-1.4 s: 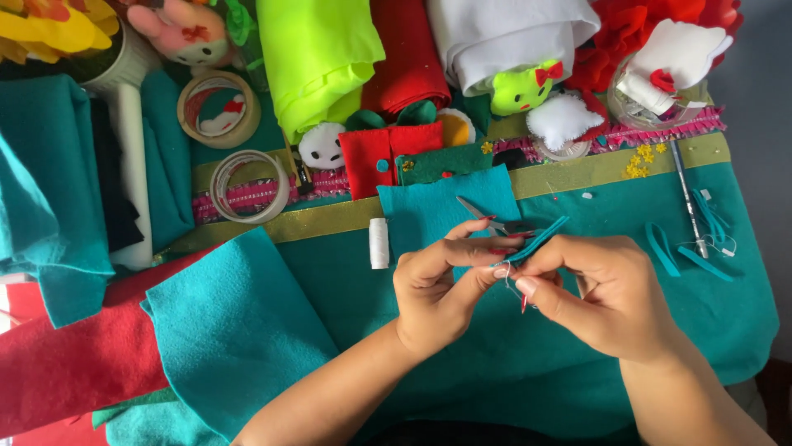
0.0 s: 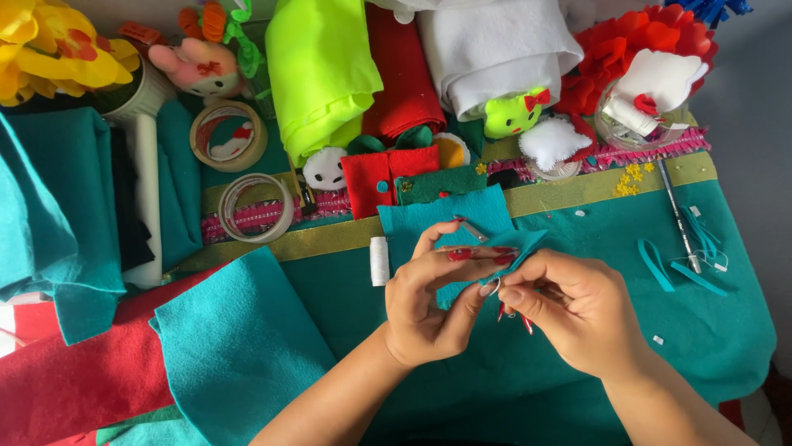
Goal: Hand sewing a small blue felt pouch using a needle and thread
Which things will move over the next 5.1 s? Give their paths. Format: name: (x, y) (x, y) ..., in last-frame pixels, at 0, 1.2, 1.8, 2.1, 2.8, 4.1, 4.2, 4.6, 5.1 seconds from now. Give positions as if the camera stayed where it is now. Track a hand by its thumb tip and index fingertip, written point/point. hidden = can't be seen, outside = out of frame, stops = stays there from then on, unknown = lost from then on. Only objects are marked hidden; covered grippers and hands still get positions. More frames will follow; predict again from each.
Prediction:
small blue felt pouch: (515, 253) (508, 255) (506, 250) (506, 256) (515, 259) (514, 267) (516, 275) (514, 313) (510, 328)
sewing needle with white thread: (499, 284) (498, 294) (490, 279) (494, 281) (496, 289) (495, 276) (498, 276) (512, 274) (522, 282)
left hand: (486, 287)/(467, 261) (483, 298)/(455, 270) (473, 278)/(451, 254) (488, 280)/(458, 252) (485, 283)/(453, 229) (486, 281)/(465, 248) (495, 283)/(474, 239) (511, 291)/(497, 243) (518, 315)/(501, 260)
right hand: (504, 294)/(506, 296) (505, 299)/(510, 306) (499, 290)/(517, 279) (505, 293)/(536, 289) (506, 307)/(523, 310) (550, 278)/(546, 283) (568, 267)/(560, 268) (518, 278)/(516, 274) (528, 273)/(531, 275)

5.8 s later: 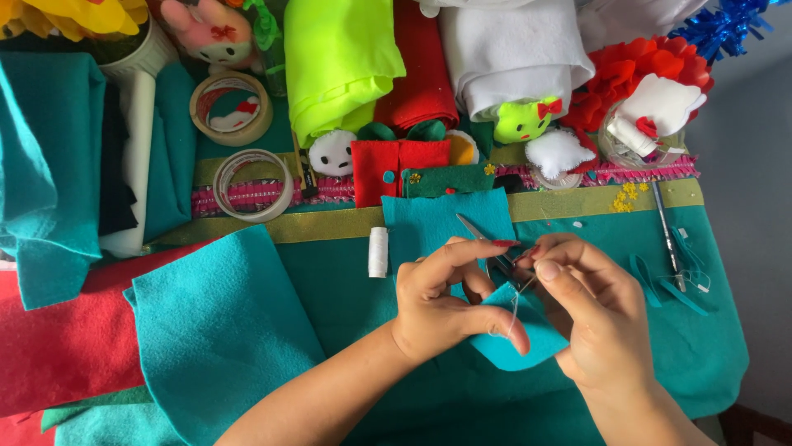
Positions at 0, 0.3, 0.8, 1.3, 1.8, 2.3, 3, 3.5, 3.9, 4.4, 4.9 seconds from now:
small blue felt pouch: (520, 330) (522, 333) (524, 336) (525, 338) (527, 345) (519, 327) (516, 299) (517, 301) (515, 302) (511, 299) (505, 295)
sewing needle with white thread: (530, 281) (534, 280) (534, 276) (552, 259) (549, 263) (535, 274) (536, 255) (525, 262) (525, 264) (528, 273) (529, 266)
left hand: (513, 340)/(498, 253) (504, 365)/(502, 259) (514, 354)/(508, 276) (517, 349)/(506, 274) (524, 360)/(522, 288) (526, 321)/(518, 267) (508, 276)/(512, 236) (510, 276)/(511, 234) (505, 278)/(515, 236) (503, 269)/(504, 235) (499, 267)/(496, 232)
right hand: (545, 267)/(541, 272) (551, 265)/(545, 267) (550, 256)/(547, 266) (573, 243)/(571, 248) (575, 258)/(581, 240) (566, 269)/(562, 265) (563, 259)/(549, 262) (546, 256)/(537, 256) (539, 265)/(534, 260) (543, 280)/(538, 272) (518, 291)/(542, 267)

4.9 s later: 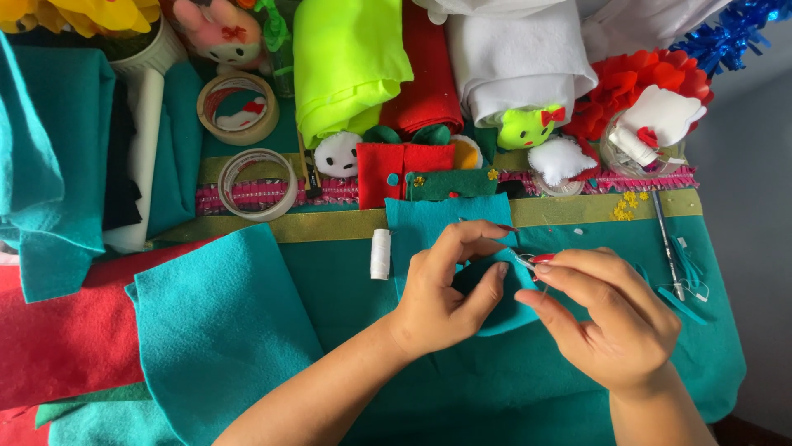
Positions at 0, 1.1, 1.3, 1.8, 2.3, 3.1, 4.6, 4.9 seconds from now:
small blue felt pouch: (507, 297) (510, 305) (510, 305) (510, 311) (512, 309) (515, 286) (523, 269) (529, 266)
sewing needle with white thread: (532, 269) (573, 272) (586, 273) (607, 274) (636, 289) (747, 369) (518, 283) (519, 289)
left hand: (501, 270)/(500, 235) (516, 278)/(505, 237) (515, 277)/(505, 237) (515, 283)/(509, 242) (517, 284)/(520, 256) (508, 268)/(510, 256) (508, 278)/(507, 269) (509, 289)/(506, 282)
right hand: (520, 293)/(545, 271) (654, 327)/(629, 301) (681, 320)/(664, 307) (723, 350)/(720, 322) (745, 381)/(724, 338) (710, 340)/(743, 316) (525, 301)/(522, 300) (527, 304)/(525, 310)

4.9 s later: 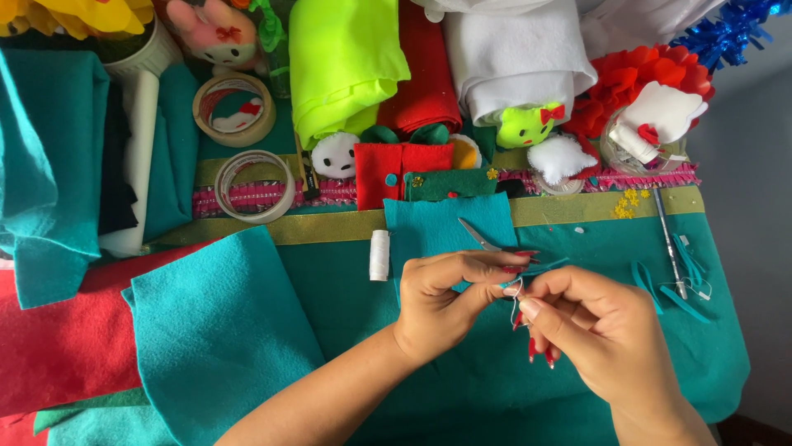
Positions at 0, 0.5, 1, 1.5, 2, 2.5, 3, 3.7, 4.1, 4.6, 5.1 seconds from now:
small blue felt pouch: (530, 268) (528, 266) (520, 292) (516, 308) (517, 326) (517, 333) (523, 313) (524, 322) (515, 317) (519, 302) (518, 310)
sewing needle with white thread: (520, 290) (519, 283) (520, 296) (526, 306) (533, 298) (547, 284) (545, 284) (563, 269) (557, 257) (611, 264) (633, 254)
left hand: (509, 291)/(507, 283) (510, 279)/(517, 262) (511, 281)/(513, 269) (516, 291)/(517, 275) (524, 306)/(501, 270) (525, 305)/(515, 283) (520, 299)/(507, 268) (517, 297)/(505, 255) (514, 286)/(518, 270) (514, 275)/(521, 264) (514, 285)/(523, 273)
right hand: (528, 306)/(526, 311) (521, 300)/(519, 293) (567, 282)/(564, 289) (567, 280)/(557, 273) (540, 279)/(531, 287) (565, 262)/(550, 267) (595, 249)/(567, 230) (556, 277)/(530, 273) (551, 257)/(540, 246) (641, 254)/(613, 256) (669, 241)/(636, 246)

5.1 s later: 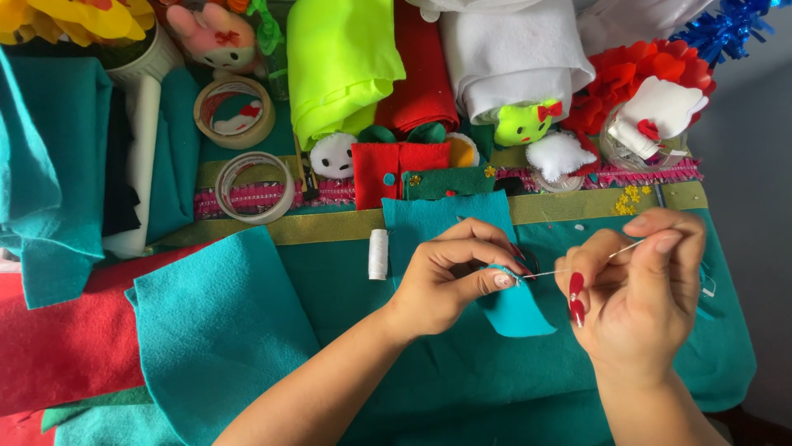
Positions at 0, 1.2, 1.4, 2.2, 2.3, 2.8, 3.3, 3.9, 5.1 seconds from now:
small blue felt pouch: (514, 306) (483, 308) (482, 308) (495, 298) (495, 298) (494, 298) (494, 299) (495, 301) (485, 293)
sewing needle with white thread: (626, 249) (554, 246) (554, 246) (517, 254) (517, 254) (516, 259) (521, 252) (562, 247) (583, 268)
left hand: (509, 282)/(518, 270) (496, 266)/(512, 264) (495, 265)/(511, 262) (496, 254)/(500, 247) (495, 253)/(500, 246) (498, 252)/(499, 247) (498, 253)/(498, 247) (499, 255)/(501, 250) (477, 238)/(486, 245)
right hand: (661, 235)/(629, 241) (577, 229)/(578, 231) (574, 229)/(573, 230) (538, 247)/(528, 243) (536, 248)/(526, 243) (528, 256)/(522, 254) (539, 252)/(532, 246) (630, 238)/(619, 228) (697, 285)/(711, 292)

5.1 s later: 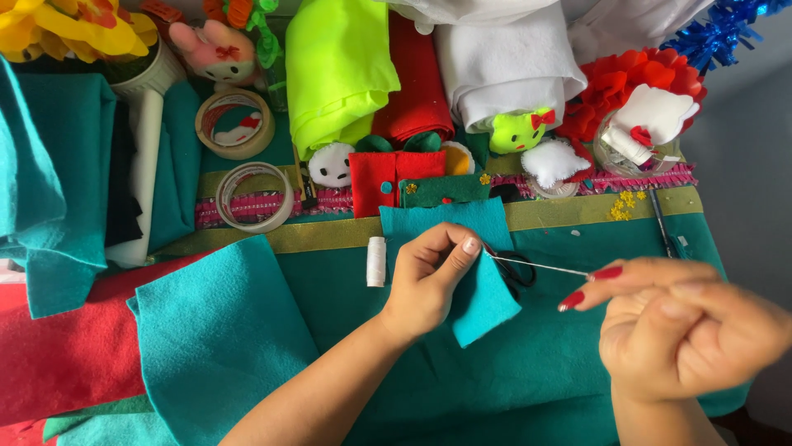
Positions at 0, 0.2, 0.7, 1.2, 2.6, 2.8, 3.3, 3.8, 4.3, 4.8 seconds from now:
small blue felt pouch: (481, 299) (476, 296) (505, 256) (505, 263) (511, 260) (511, 260) (510, 262) (505, 303) (511, 304) (513, 304)
sewing needle with white thread: (575, 273) (556, 307) (563, 276) (506, 270) (498, 278) (498, 276) (502, 275) (509, 286) (524, 271) (534, 259)
left hand: (473, 244)/(482, 251) (465, 235)/(475, 246) (482, 256)/(495, 261) (491, 261)/(485, 242) (488, 270)/(492, 268) (486, 271)/(490, 264) (494, 274)/(500, 268) (502, 279)/(504, 272) (508, 287)/(511, 284) (505, 285)/(511, 278)
right hand: (686, 288)/(700, 295) (614, 345)/(644, 352) (615, 313)/(616, 296) (526, 277)/(526, 277) (503, 289)/(504, 292) (502, 288)/(503, 289) (504, 287)/(513, 281) (515, 273)/(514, 256) (539, 247)/(528, 249) (573, 229)/(575, 222)

